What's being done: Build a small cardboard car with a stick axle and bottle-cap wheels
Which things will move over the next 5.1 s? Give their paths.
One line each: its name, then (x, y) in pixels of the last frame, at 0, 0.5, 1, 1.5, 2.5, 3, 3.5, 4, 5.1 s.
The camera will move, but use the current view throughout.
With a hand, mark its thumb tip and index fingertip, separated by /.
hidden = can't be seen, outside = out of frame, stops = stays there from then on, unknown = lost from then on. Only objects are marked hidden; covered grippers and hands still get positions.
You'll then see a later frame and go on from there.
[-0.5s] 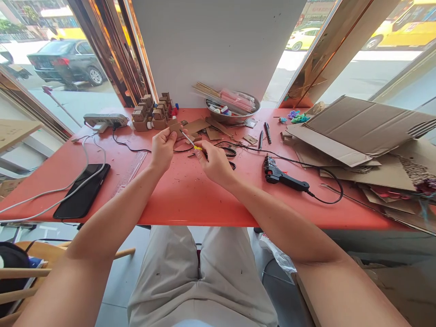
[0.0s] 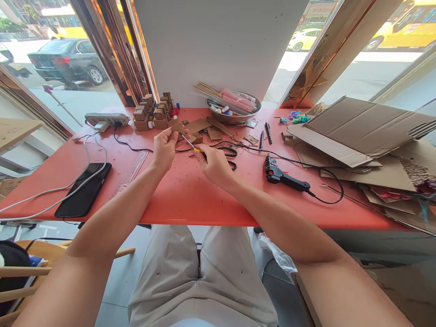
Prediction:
small cardboard cutout: (178, 129) (180, 129) (179, 128) (178, 128) (195, 133) (189, 135) (193, 134) (194, 134) (158, 121)
yellow-handled screwdriver: (196, 150) (197, 150) (195, 151) (196, 151) (197, 141) (196, 147) (193, 140) (193, 140) (185, 163)
left hand: (181, 129)/(183, 128) (181, 131)/(185, 132) (180, 128)/(184, 127) (180, 127)/(183, 127) (193, 136)/(200, 135) (189, 134)/(196, 137) (189, 135)/(199, 138) (188, 134)/(198, 134) (154, 114)/(164, 120)
right hand: (191, 152)/(183, 152) (196, 154)/(190, 152) (191, 147)/(184, 155) (190, 145)/(181, 156) (191, 142)/(189, 148) (191, 149)/(186, 152) (188, 144)/(183, 150) (188, 142)/(184, 147) (184, 167)/(183, 169)

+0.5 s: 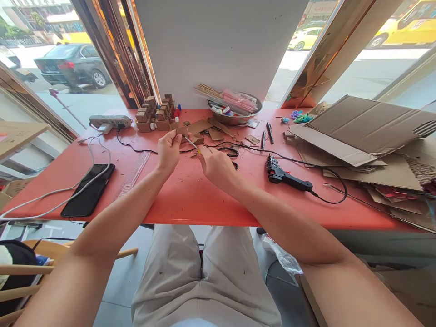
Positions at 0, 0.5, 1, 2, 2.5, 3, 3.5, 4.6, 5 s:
small cardboard cutout: (181, 130) (180, 129) (179, 128) (196, 134) (190, 136) (194, 134) (194, 134) (159, 122) (166, 126)
yellow-handled screwdriver: (198, 150) (196, 152) (197, 151) (198, 141) (196, 147) (193, 140) (193, 141) (186, 163) (187, 160)
left hand: (182, 132)/(186, 133) (181, 129)/(184, 127) (180, 128)/(184, 128) (194, 136)/(201, 136) (190, 135)/(197, 138) (190, 136)/(200, 138) (189, 135)/(198, 135) (155, 115)/(166, 121) (164, 121)/(173, 125)
right hand: (197, 154)/(191, 152) (192, 148)/(185, 156) (190, 146)/(183, 156) (191, 142)/(190, 148) (192, 149)/(187, 152) (189, 144)/(184, 151) (189, 143)/(185, 148) (185, 167)/(184, 169) (191, 173)/(174, 159)

